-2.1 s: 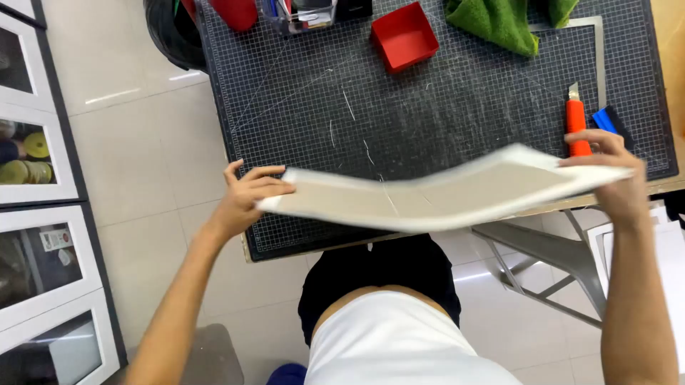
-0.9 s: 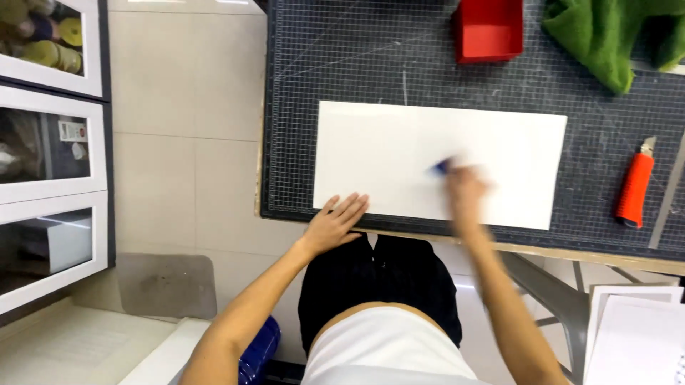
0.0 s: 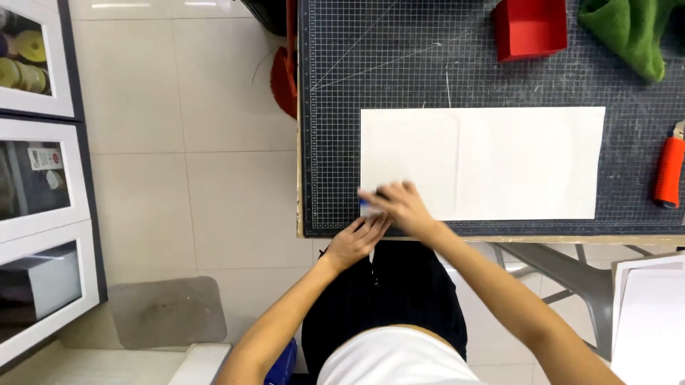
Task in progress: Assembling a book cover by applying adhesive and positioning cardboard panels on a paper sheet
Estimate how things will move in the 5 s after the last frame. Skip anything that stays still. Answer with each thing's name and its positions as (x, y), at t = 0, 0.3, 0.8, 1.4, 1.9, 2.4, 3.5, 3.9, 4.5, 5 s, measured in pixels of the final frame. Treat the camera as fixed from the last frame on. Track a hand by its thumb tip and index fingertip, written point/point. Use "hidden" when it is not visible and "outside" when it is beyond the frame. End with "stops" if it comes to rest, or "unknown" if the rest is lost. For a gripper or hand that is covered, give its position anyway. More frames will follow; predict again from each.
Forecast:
blue and black squeegee: (369, 202) (374, 185) (408, 207) (459, 201) (464, 173) (498, 126) (530, 191) (486, 131) (541, 116) (570, 166)
left hand: (380, 233)/(389, 224) (379, 234)/(389, 224) (395, 240)/(392, 223) (443, 183)/(440, 154) (441, 184)/(439, 155) (464, 182)/(470, 156) (481, 207)/(495, 180) (460, 188)/(470, 164) (424, 171)/(425, 142) (423, 170)/(425, 141)
right hand: (383, 205)/(362, 193) (386, 190)/(368, 178) (416, 213)/(402, 202) (462, 208)/(456, 196) (469, 176)/(462, 169) (493, 132)/(500, 111) (530, 199)/(529, 185) (482, 142)/(485, 128) (536, 126)/(547, 109) (563, 180)/(581, 159)

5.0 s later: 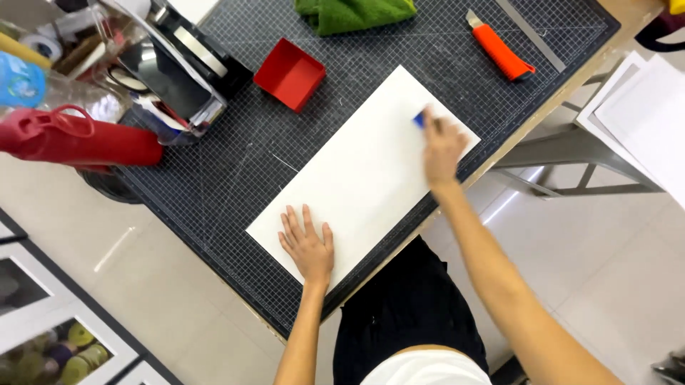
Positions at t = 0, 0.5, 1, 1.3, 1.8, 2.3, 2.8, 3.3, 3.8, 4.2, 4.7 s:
blue and black squeegee: (424, 120) (464, 136) (468, 126) (394, 85) (459, 143) (374, 109) (339, 141) (301, 193) (292, 234) (290, 254) (290, 256)
left hand: (325, 225)/(306, 206) (325, 228)/(306, 209) (325, 230)/(309, 208) (395, 195)/(390, 168) (394, 192)/(389, 165) (392, 192)/(386, 168) (342, 210)/(319, 199) (412, 241)/(408, 229) (351, 285)/(319, 268) outside outside
right hand: (433, 130)/(425, 108) (466, 145)/(471, 123) (470, 132)/(475, 112) (399, 96)/(393, 75) (458, 149)/(460, 125) (390, 118)/(371, 109) (350, 150)/(335, 147) (307, 188)/(287, 191) (307, 228)/(283, 232) (297, 251)/(276, 255) (297, 252)/(274, 257)

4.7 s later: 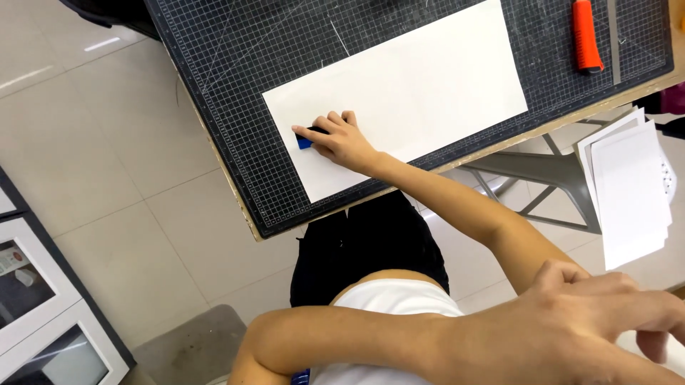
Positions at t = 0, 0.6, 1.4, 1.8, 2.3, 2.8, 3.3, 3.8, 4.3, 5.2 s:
blue and black squeegee: (308, 137) (308, 137) (308, 136) (307, 137) (307, 136) (330, 99) (309, 161) (354, 83) (313, 127) (370, 46)
left hand: (633, 384)/outside (628, 375)/(653, 379) outside outside (562, 371)/(586, 370) (322, 241)/(327, 246) (271, 262)/(267, 251) (315, 182)/(283, 136) stops
right hand: (314, 137)/(294, 128) (314, 138)/(295, 128) (312, 139)/(295, 128) (312, 140)/(294, 127) (312, 139)/(294, 128) (334, 119)/(321, 103) (319, 153)/(302, 150) (350, 104)/(352, 93) (324, 128)/(317, 110) (374, 58)/(372, 28)

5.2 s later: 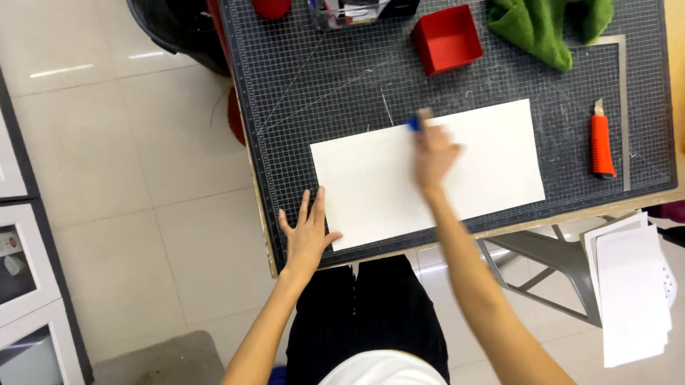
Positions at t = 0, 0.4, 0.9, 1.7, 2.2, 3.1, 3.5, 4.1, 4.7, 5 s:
blue and black squeegee: (416, 123) (438, 136) (351, 215) (362, 213) (555, 187) (335, 144) (430, 123) (515, 106) (523, 123) (531, 177)
left hand: (343, 234)/(321, 187) (341, 211)/(341, 180) (373, 174)/(371, 136) (377, 170)/(372, 139) (374, 171)/(374, 147) (482, 232)/(489, 211) (477, 230)/(488, 210) stops
right hand: (417, 133)/(421, 110) (445, 146)/(449, 134) (369, 216)/(365, 202) (377, 220)/(372, 201) (538, 188)/(567, 175) (343, 148)/(324, 136) (432, 126)/(418, 117) (517, 107)/(506, 98) (515, 130)/(533, 108) (522, 181)/(538, 162)

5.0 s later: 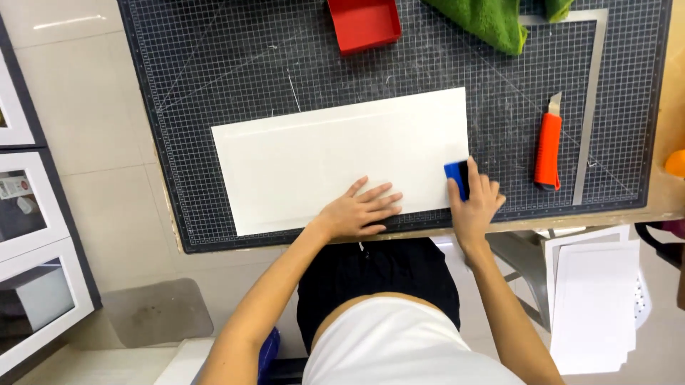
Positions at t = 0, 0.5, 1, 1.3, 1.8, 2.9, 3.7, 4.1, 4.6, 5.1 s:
blue and black squeegee: (458, 176) (390, 171) (237, 153) (222, 136) (235, 209) (239, 225) (437, 107) (436, 94) (341, 109) (441, 204)
left hand: (386, 229)/(400, 211) (394, 195)/(392, 170) (246, 168)/(220, 149) (232, 149)/(204, 130) (244, 218)/(217, 202) (248, 229)/(221, 218) (428, 112)/(447, 93) (428, 99)/(447, 79) (340, 121)/(347, 97) (343, 178)/(354, 157)
right hand: (449, 181)/(468, 161) (393, 199)/(390, 186) (312, 195)/(301, 187) (312, 195)/(303, 185) (311, 192)/(302, 185) (322, 195)/(314, 172) (367, 181)/(364, 171) (368, 180)/(365, 173) (381, 160)/(375, 149) (441, 207)/(429, 208)

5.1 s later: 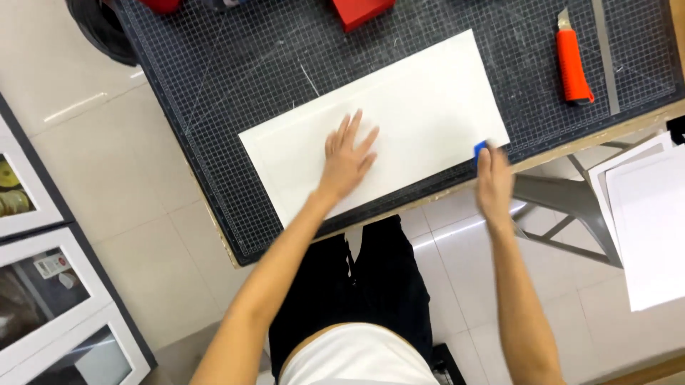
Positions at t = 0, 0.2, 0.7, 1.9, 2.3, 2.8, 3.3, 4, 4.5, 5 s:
blue and black squeegee: (483, 152) (474, 136) (474, 158) hidden (365, 170) (370, 182) (358, 154) (378, 126) (357, 187) (340, 145)
left hand: (376, 157)/(382, 133) (377, 154)/(389, 132) (378, 156)/(388, 134) (354, 143)/(357, 117) (325, 185)/(301, 155) (328, 176)/(313, 146) (325, 176)/(312, 146) (328, 176)/(314, 146) (329, 179)/(316, 148) (301, 177)/(295, 151)
right hand: (485, 154)/(470, 161) (487, 140)/(473, 135) (487, 166)/(470, 164) (311, 239)/(301, 234) (370, 175)/(377, 152) (363, 183)/(378, 165) (350, 155)/(366, 136) (372, 133)/(380, 109) (353, 199)/(354, 179) (337, 154)/(336, 135)

